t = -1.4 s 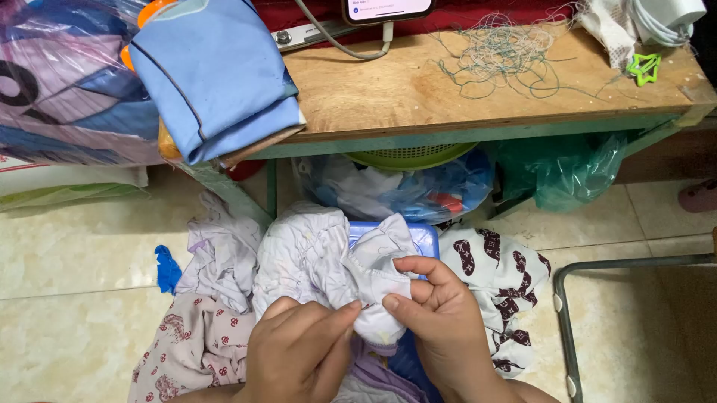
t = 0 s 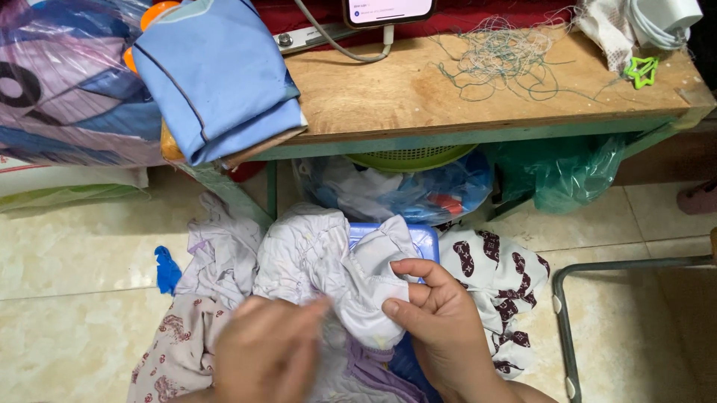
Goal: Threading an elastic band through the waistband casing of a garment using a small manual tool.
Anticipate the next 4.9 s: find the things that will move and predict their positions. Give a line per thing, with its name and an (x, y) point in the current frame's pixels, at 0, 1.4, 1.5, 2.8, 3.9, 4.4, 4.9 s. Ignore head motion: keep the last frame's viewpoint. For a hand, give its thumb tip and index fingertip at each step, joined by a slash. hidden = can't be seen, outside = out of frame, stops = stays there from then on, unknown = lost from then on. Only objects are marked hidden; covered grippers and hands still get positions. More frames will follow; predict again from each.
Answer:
left hand: (307, 324)/(328, 302) (357, 328)/(362, 307) (358, 329)/(362, 306) (357, 324)/(361, 302) (360, 326)/(365, 305) (358, 323)/(362, 302) (358, 325)/(360, 302)

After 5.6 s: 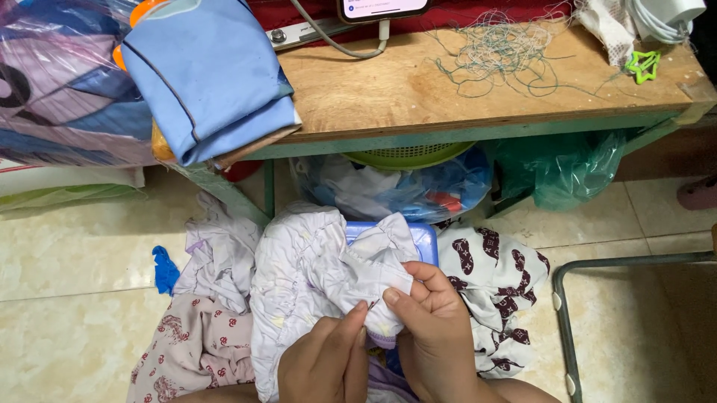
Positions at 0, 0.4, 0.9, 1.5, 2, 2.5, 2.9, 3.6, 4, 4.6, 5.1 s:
pale lavender garment with purple trim: (328, 285) (328, 286) (324, 285) (322, 284) (318, 281) (326, 289) (326, 284) (338, 315) (342, 309) stops
small cream-handled sewing tool: (369, 308) (365, 304) (360, 300) (353, 304) (345, 305) (304, 296) (307, 315) (297, 283) outside (517, 12) (331, 269)
left hand: (360, 326)/(365, 305) (356, 324)/(361, 303) (351, 321)/(355, 298) (347, 321)/(351, 298) (340, 322)/(343, 294) (303, 305)/(301, 277) (334, 317)/(341, 307) (329, 282)/(332, 295) outside (468, 30)/(477, 25) (357, 284)/(350, 294)
right hand: (391, 294)/(401, 270) (388, 295)/(399, 272) (375, 306)/(390, 275) (369, 314)/(387, 281) (362, 321)/(381, 287) (333, 344)/(354, 309) (358, 326)/(370, 285) (370, 312)/(377, 271) (387, 303)/(392, 265) (395, 298)/(399, 263) (390, 294)/(396, 258)

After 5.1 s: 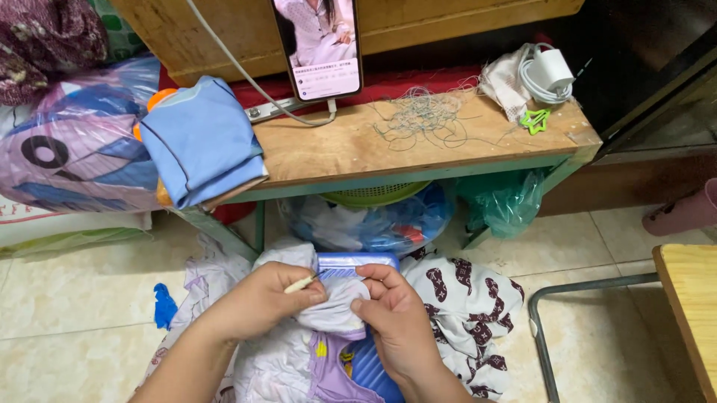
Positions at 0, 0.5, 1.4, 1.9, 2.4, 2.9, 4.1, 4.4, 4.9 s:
pale lavender garment with purple trim: (314, 319) (324, 326) (298, 305) (293, 318) stops
small cream-handled sewing tool: (303, 283) (331, 286) (300, 350) (311, 348) (321, 340) (322, 339) (322, 335) (317, 336) (324, 331)
left hand: (325, 297)/(318, 305) (319, 296)/(340, 279) (323, 350)/(313, 317) (311, 358)/(312, 333) (313, 352)/(315, 329) stops
right hand: (351, 302)/(357, 273) (348, 319)/(353, 269) (347, 311)/(351, 274) (350, 316)/(355, 287) (351, 316)/(358, 294) stops

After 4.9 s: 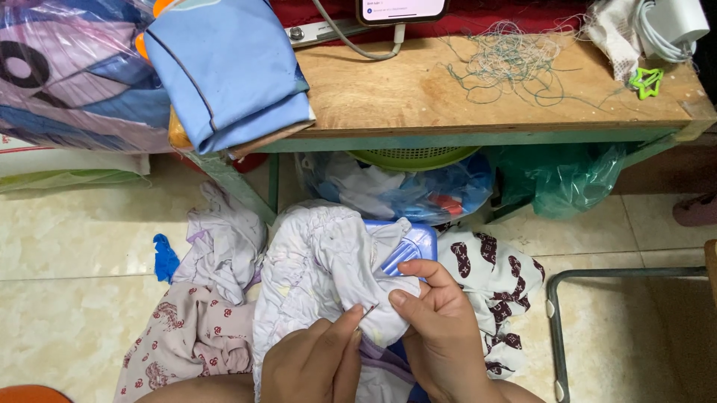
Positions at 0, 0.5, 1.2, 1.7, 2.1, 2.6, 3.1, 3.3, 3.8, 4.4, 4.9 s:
pale lavender garment with purple trim: (328, 290) (328, 288) (336, 301) (342, 301) (345, 298) (343, 292) (327, 282) stops
small cream-handled sewing tool: (365, 313) (359, 311) (330, 289) (319, 294) (321, 302) (322, 309) (336, 316) (346, 311) stops
left hand: (354, 331)/(357, 308) (352, 325)/(354, 302) (350, 294)/(358, 266) (333, 291)/(329, 281) (336, 297)/(332, 285) (339, 315)/(336, 279) (341, 319)/(349, 299) (339, 327)/(347, 302) (341, 330)/(347, 310) (335, 327)/(343, 306) (337, 329)/(345, 303)
right hand: (395, 293)/(400, 270) (388, 298)/(396, 273) (367, 308)/(375, 272) (376, 303)/(395, 250) (376, 302)/(360, 288) (383, 291)/(371, 278) (381, 293)/(372, 283) (385, 294)/(373, 288) (389, 287)/(372, 287) (383, 298)/(367, 292) (383, 297)/(365, 286)

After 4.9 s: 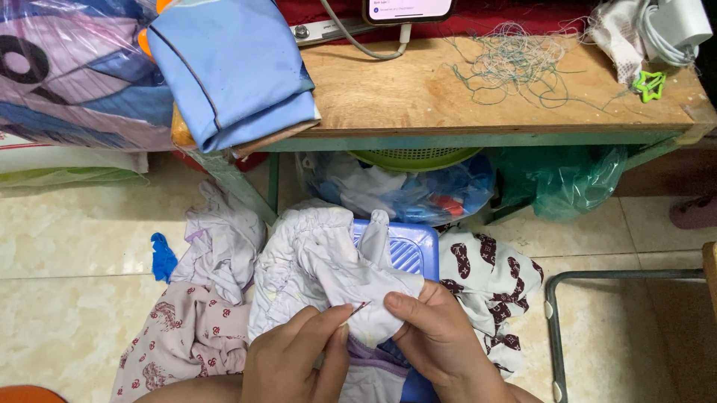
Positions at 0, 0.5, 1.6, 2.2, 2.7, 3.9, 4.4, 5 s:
pale lavender garment with purple trim: (328, 288) (329, 287) (330, 280) (348, 288) (332, 280) (327, 285) stops
small cream-handled sewing tool: (353, 313) (350, 317) (351, 316) (319, 307) (346, 314) (354, 310) (350, 300) (356, 310)
left hand: (343, 331)/(351, 305) (347, 327)/(355, 305) (357, 312)/(361, 301) (343, 307)/(339, 274) (350, 319)/(353, 294) (348, 321)/(353, 294) (346, 311)/(352, 288) (347, 323)/(350, 300)
right hand: (387, 299)/(369, 287) (386, 300)/(373, 287) (375, 293)/(362, 276) (413, 279)/(397, 260) (388, 287)/(378, 271) (388, 289)/(373, 273) (377, 294)/(367, 280) (383, 298)/(377, 280)

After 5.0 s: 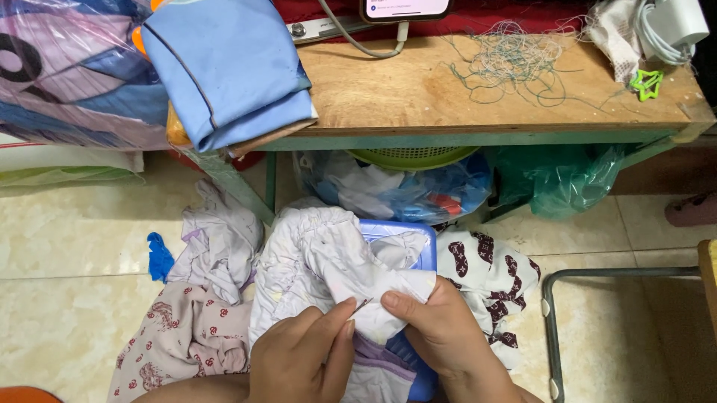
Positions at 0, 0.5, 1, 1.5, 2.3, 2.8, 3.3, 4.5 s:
right hand: (385, 298)/(378, 280) (387, 299)/(375, 279) (383, 301)/(374, 282) (385, 298)/(375, 274) (381, 297)/(372, 276) (379, 296)/(375, 265) (388, 294)/(379, 288) (386, 295)/(373, 276)

